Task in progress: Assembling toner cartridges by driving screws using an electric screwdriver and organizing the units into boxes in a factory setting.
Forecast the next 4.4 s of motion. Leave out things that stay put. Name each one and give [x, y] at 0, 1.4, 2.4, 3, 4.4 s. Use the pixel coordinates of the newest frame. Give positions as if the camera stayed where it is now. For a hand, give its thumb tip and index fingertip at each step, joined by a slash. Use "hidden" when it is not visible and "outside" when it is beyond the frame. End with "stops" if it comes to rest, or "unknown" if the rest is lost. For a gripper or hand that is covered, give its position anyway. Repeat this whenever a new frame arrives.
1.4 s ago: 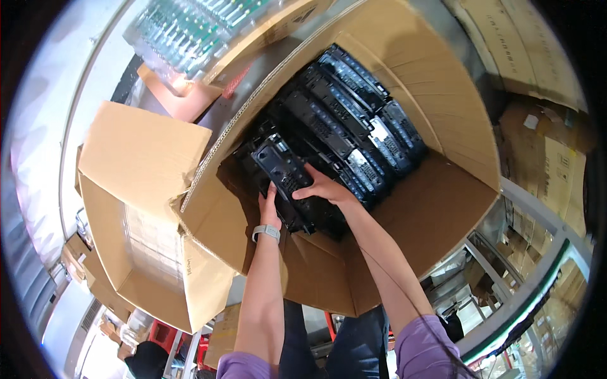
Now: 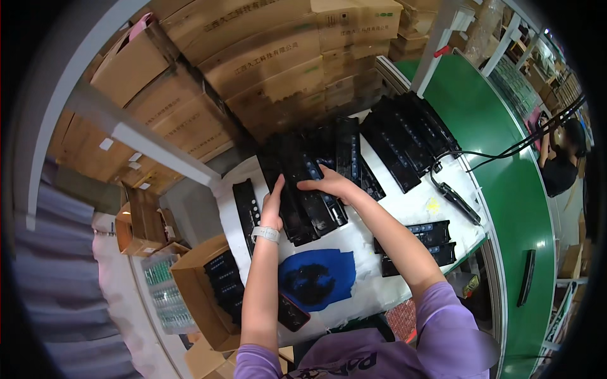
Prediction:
stack of black plastic cartridge housings: [305, 191] [316, 181] [342, 166] [334, 168] hidden
left hand: [280, 176]/[287, 180] [308, 179]/[287, 176] [332, 164]/[303, 165] [322, 172]/[304, 165] [278, 298]/[289, 306]
right hand: [300, 186]/[305, 172] [361, 172]/[374, 171] [370, 148]/[371, 140] [365, 173]/[375, 153] [278, 286]/[272, 272]

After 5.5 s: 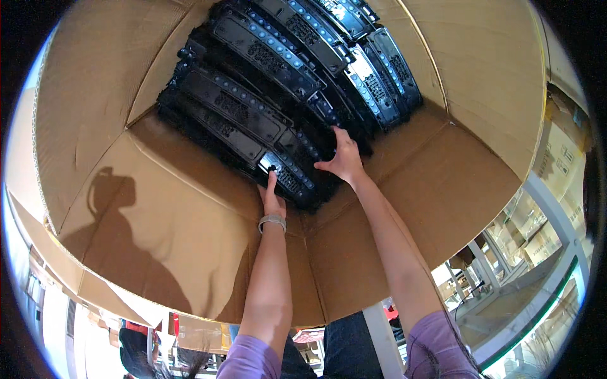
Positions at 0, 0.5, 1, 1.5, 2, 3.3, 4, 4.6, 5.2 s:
stack of black plastic cartridge housings: [296, 163] [291, 164] [291, 160] [294, 158] [297, 170] hidden [513, 376] [521, 357] [521, 354]
left hand: [270, 174]/[263, 173] [264, 173]/[262, 170] [258, 174]/[266, 168] [255, 177]/[271, 169] [254, 186]/[270, 177] unknown
right hand: [316, 167]/[332, 125] [310, 172]/[317, 131] [312, 165]/[325, 116] [315, 167]/[319, 118] [322, 177]/[322, 125] unknown

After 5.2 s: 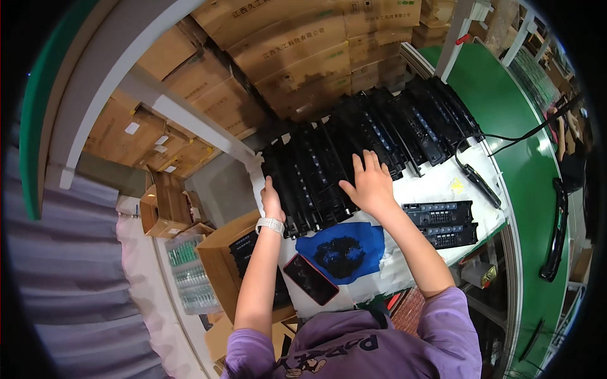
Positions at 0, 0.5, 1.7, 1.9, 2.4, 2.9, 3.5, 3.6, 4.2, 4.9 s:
stack of black plastic cartridge housings: [308, 180] [305, 180] [289, 196] stops
left hand: [269, 177]/[277, 181] [270, 186]/[273, 191] [240, 309]/[242, 307] [267, 303]/[266, 304] [295, 265]/[299, 268] [292, 246]/[298, 262] [293, 246]/[299, 262] [293, 247]/[299, 262] [294, 251]/[300, 266] [294, 254]/[301, 267]
right hand: [346, 180]/[360, 153] [346, 195]/[356, 166] [255, 293]/[244, 281] [255, 287]/[248, 279] [288, 235]/[284, 220] [284, 221]/[287, 210] [286, 233]/[286, 212] [287, 235]/[286, 215] [288, 237]/[284, 220] [288, 236]/[282, 221]

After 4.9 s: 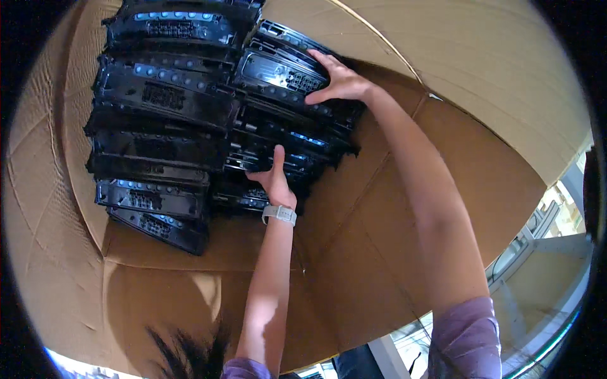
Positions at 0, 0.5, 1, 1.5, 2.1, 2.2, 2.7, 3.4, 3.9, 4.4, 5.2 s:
stack of black plastic cartridge housings: [289, 123] [290, 139] [283, 176] [280, 174] [272, 199] [272, 205] [265, 246] [266, 375] hidden hidden [538, 312]
left hand: [281, 147]/[252, 164] [268, 178]/[248, 174] [254, 189]/[265, 178] [257, 188]/[273, 173] [245, 206]/[264, 187] [241, 211]/[260, 191] [221, 255]/[244, 229] outside/[254, 373] unknown
right hand: [312, 100]/[318, 47] [315, 140]/[301, 87] [307, 187]/[290, 126] [308, 186]/[289, 126] [305, 230]/[287, 164] [307, 236]/[289, 171] [308, 283]/[293, 204] outside/[316, 348] unknown

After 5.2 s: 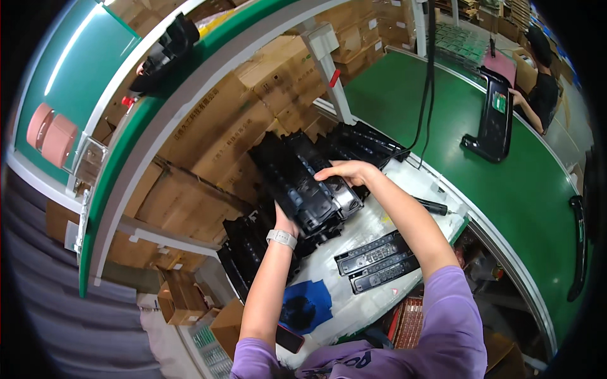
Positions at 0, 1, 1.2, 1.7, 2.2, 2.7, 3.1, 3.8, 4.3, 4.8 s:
stack of black plastic cartridge housings: [305, 185] [329, 175] [332, 177] [329, 174] [335, 174] stops
black corded electric screwdriver: [427, 205] [427, 205] [427, 205] [427, 205] [413, 201] [449, 208] [449, 213] [449, 213] [449, 213] hidden
left hand: [280, 180]/[302, 175] [294, 163]/[285, 174] [299, 159]/[286, 172] [324, 166]/[294, 160] [359, 171]/[353, 164] [358, 170]/[352, 164] [363, 176]/[355, 168] [361, 176]/[353, 167] [349, 182]/[345, 178] [318, 305]/[318, 300]
right hand: [316, 177]/[318, 169] [335, 158]/[334, 141] [341, 155]/[340, 133] [338, 155]/[340, 132] [411, 204]/[410, 191] [445, 215]/[453, 204] [392, 140]/[397, 132] [376, 147]/[382, 142] [381, 140]/[387, 139] [371, 159]/[373, 146]

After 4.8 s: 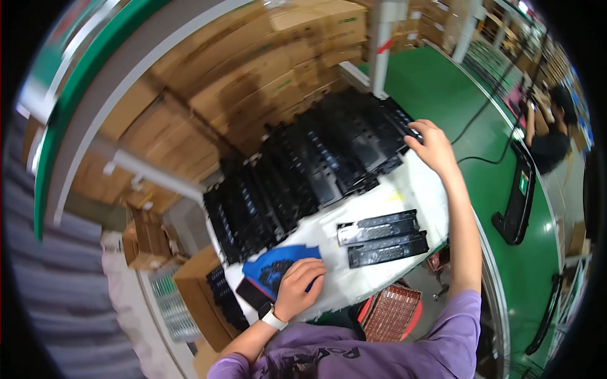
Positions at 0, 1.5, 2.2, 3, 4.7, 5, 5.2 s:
left hand: [322, 277]/[324, 271] [247, 317]/[256, 328] [249, 316]/[259, 324] [248, 323]/[257, 327] [253, 325]/[258, 322] stops
right hand: [410, 138]/[414, 127] [247, 301]/[240, 295] [233, 296]/[229, 294] [240, 307]/[230, 294] [245, 312]/[241, 300] stops

